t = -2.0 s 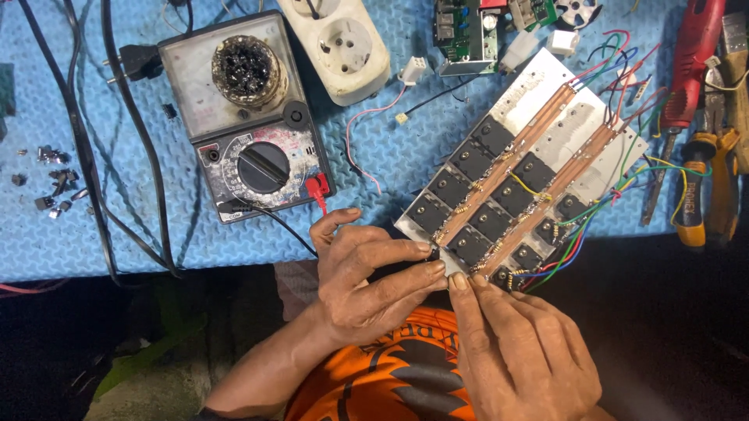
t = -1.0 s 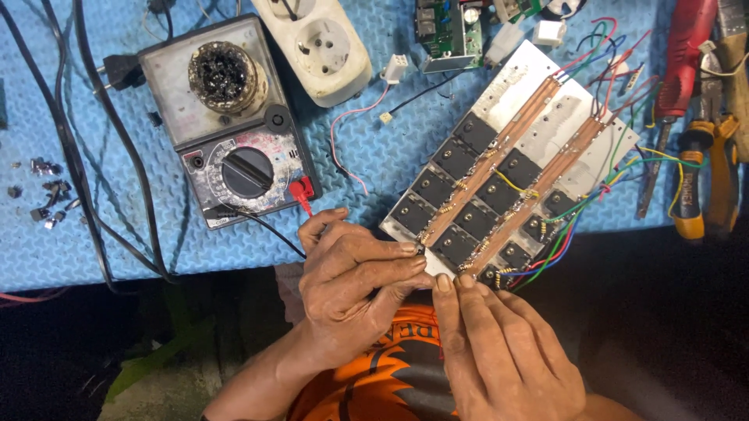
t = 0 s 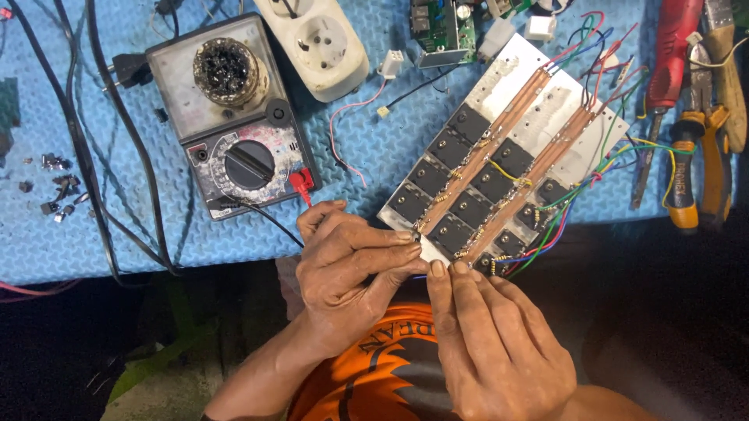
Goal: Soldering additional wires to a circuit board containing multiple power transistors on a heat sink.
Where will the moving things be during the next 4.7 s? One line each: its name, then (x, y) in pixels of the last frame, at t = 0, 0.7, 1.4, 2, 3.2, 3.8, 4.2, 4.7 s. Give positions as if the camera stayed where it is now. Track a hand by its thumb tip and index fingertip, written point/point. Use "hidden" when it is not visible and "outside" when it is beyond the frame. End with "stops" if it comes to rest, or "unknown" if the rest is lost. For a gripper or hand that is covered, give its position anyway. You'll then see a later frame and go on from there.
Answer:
silver utility knife blade: (431, 250) (431, 252) (433, 258) (433, 251) (439, 263) (441, 265) (439, 262) (439, 257)
right hand: (438, 287)/(436, 269) (442, 292)/(437, 269) (444, 299)/(438, 278) (437, 298)/(437, 272) (437, 294)/(444, 282) (452, 308)/(445, 284) (450, 302)/(443, 280) (452, 301)/(441, 277)

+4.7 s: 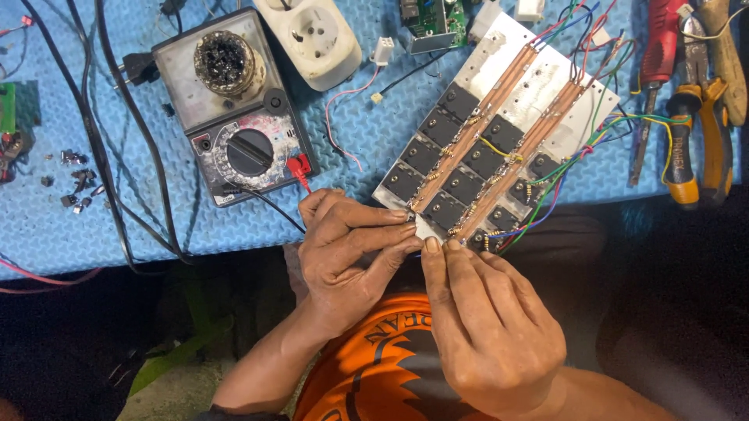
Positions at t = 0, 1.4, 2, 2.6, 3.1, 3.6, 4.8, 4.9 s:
silver utility knife blade: (426, 229) hidden (485, 275) (467, 320) (435, 281) (429, 225) (420, 218) (420, 219)
left hand: (416, 236)/(412, 234) (393, 248)/(385, 217) (462, 352)/(428, 315) (414, 362)/(423, 350) (421, 321)/(406, 272) (414, 231)/(395, 216) (407, 227)/(393, 215) (406, 229)/(393, 215)
right hand: (438, 270)/(429, 249) (504, 301)/(489, 267) (511, 290)/(504, 247) (488, 287)/(486, 288) (452, 312)/(456, 295) (450, 248)/(441, 221) (445, 239)/(431, 216) (445, 239)/(431, 216)

